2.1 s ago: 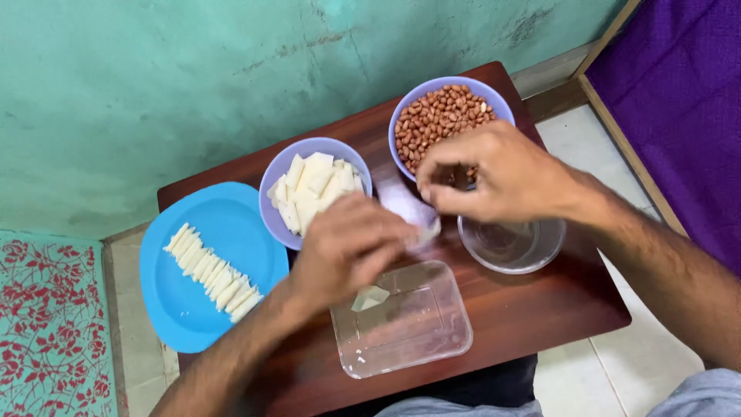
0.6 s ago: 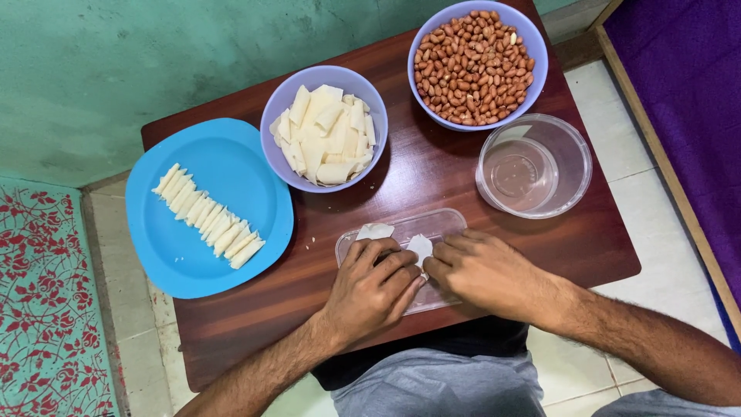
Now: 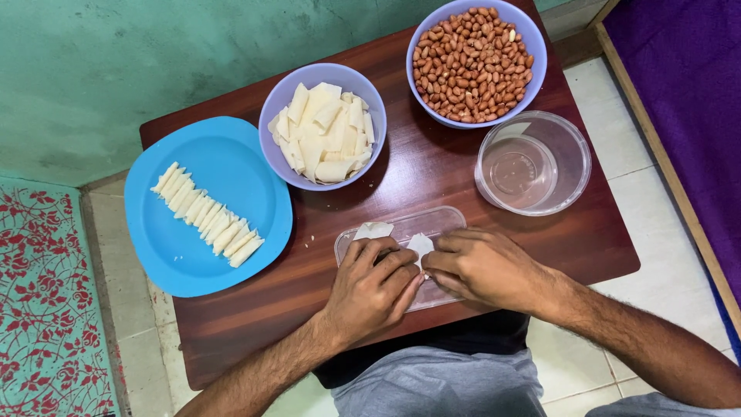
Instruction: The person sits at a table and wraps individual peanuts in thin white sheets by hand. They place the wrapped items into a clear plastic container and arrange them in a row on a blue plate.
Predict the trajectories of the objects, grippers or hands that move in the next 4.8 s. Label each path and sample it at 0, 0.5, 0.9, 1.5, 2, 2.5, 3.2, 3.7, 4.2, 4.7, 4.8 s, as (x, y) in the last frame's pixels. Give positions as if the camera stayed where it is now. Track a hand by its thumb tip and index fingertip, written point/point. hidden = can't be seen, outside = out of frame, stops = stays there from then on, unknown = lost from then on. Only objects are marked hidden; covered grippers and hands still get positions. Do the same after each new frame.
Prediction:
right hand: (433, 273)/(434, 269) (432, 279)/(436, 274) (430, 278)/(441, 277) (432, 280)/(439, 278) (429, 280)/(435, 274) (431, 292)/(438, 285) (435, 282)/(435, 276) (430, 286)/(433, 278) (433, 275)/(435, 273) stops

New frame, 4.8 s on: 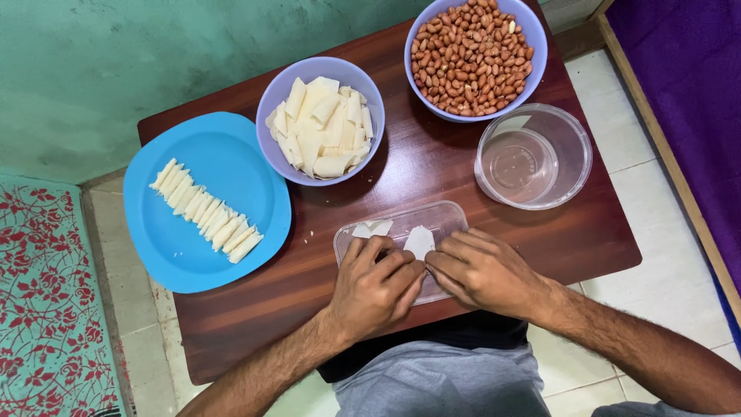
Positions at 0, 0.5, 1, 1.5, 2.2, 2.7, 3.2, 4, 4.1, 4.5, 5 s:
thin white wrapper sheet: (419, 242) (425, 242) (425, 241) (429, 242) (430, 238) (431, 237) (429, 236) stops
left hand: (423, 271)/(418, 273) (426, 261)/(418, 263) (429, 265)/(417, 266) (421, 260)/(415, 262) (426, 262)/(416, 265) (425, 255)/(417, 254) (422, 255)/(414, 262) (424, 247)/(416, 254) (421, 250)/(418, 251) stops
right hand: (429, 268)/(435, 266) (439, 270)/(434, 263) (437, 267)/(439, 262) (438, 269)/(439, 265) (437, 261)/(443, 256) (438, 261)/(443, 260) (436, 256)/(441, 253) (439, 252)/(447, 252) (438, 250)/(449, 253) (446, 250)/(446, 246) (440, 251)/(445, 248)

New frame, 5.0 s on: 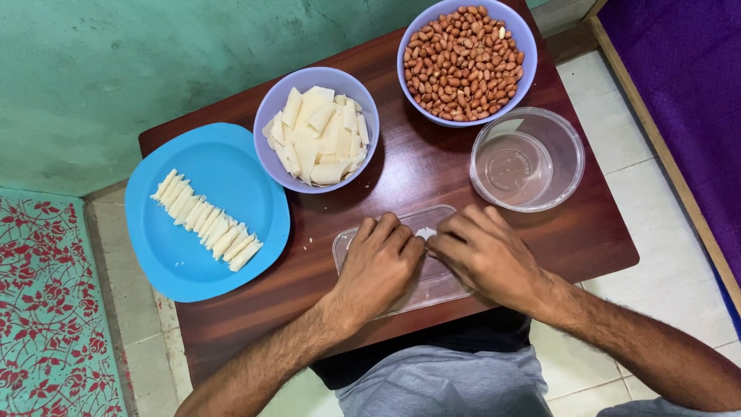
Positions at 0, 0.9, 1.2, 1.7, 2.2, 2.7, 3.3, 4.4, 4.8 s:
thin white wrapper sheet: (425, 235) (424, 234) (423, 234) (420, 237) (407, 238) (390, 240) (340, 234) (355, 226) (346, 225)
left hand: (419, 252)/(416, 250) (415, 246)/(412, 246) (410, 244)/(410, 239) (414, 243)/(409, 247) (412, 240)/(408, 240) (382, 249)/(366, 251) (334, 243)/(335, 243) (351, 237)/(341, 228) (339, 234)/(339, 224)
right hand: (437, 254)/(442, 251) (433, 247)/(435, 243) (432, 244)/(434, 243) (430, 244)/(433, 243) (431, 244)/(435, 238) (396, 245)/(380, 236) (338, 236)/(330, 233) (359, 233)/(352, 227) (357, 231)/(350, 228)

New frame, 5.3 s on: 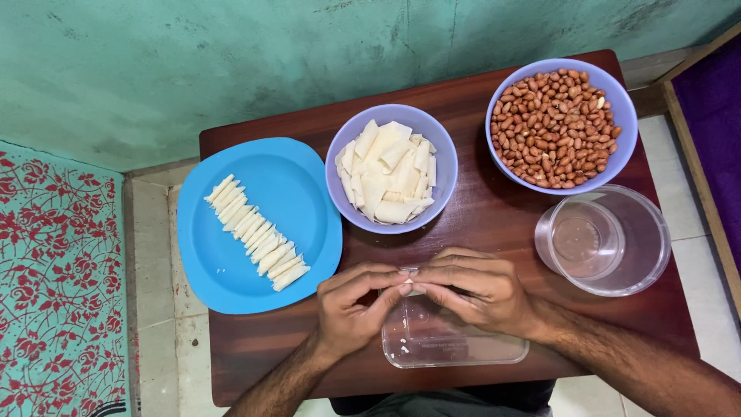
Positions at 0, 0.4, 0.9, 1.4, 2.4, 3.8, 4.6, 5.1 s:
left hand: (410, 288)/(407, 275) (411, 288)/(409, 279) (412, 285)/(408, 271) (409, 283)/(397, 269) (413, 286)/(407, 279) (400, 280)/(389, 270) (405, 282)/(392, 271) (404, 276)/(393, 275)
right hand: (417, 288)/(413, 273) (418, 290)/(416, 276) (421, 279)/(414, 267) (417, 281)/(410, 270) (417, 282)/(414, 270) (411, 286)/(407, 272) (416, 278)/(411, 261) (414, 275)/(411, 246)

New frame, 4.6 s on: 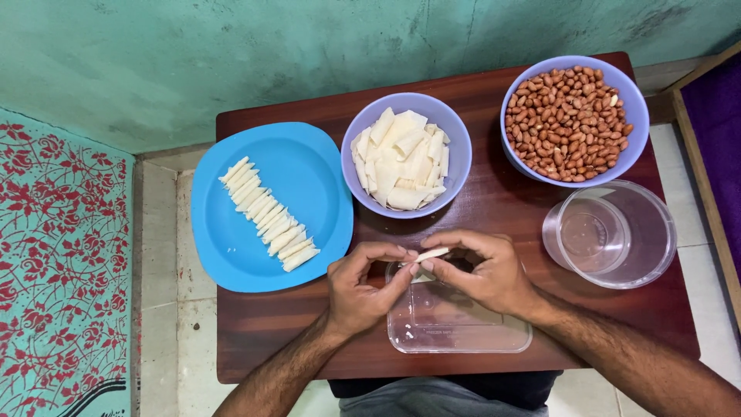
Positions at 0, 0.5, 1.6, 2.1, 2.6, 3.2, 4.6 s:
thin white wrapper sheet: (427, 256) (422, 254) (420, 252) (416, 260) (411, 265) (381, 291) (257, 232)
left hand: (416, 264)/(404, 252) (416, 257)/(405, 256) (418, 263)/(411, 260) (421, 265)/(409, 246) (409, 266)/(408, 262) (380, 295)/(381, 291) (246, 236)/(247, 233)
right hand: (427, 260)/(423, 244) (424, 260)/(422, 232) (423, 259)/(420, 244) (425, 268)/(422, 238) (422, 278)/(421, 250) (388, 297)/(387, 286) (269, 216)/(265, 217)

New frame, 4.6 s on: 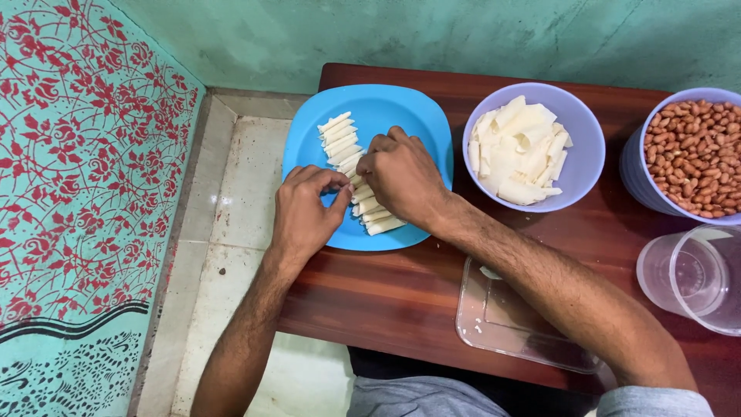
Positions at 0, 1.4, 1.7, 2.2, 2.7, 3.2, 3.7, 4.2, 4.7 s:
thin white wrapper sheet: (353, 188) (385, 179) stops
thin white wrapper sheet: (490, 273) (520, 263) (533, 250) (533, 266) stops
left hand: (344, 188)/(346, 185) (548, 279)/(553, 260) (559, 250)/(557, 236) (556, 261)/(559, 253) (557, 263)/(558, 263) (559, 263)/(556, 265) (572, 254)/(562, 249) (558, 255)/(561, 251) (552, 260)/(546, 255)
right hand: (369, 175)/(365, 175) (543, 283)/(544, 273) (573, 256)/(581, 246) (574, 261)/(570, 255) (573, 265)/(569, 262) (574, 264)/(574, 263) (576, 253)/(572, 248) (580, 247)/(572, 240) (562, 257)/(558, 245)

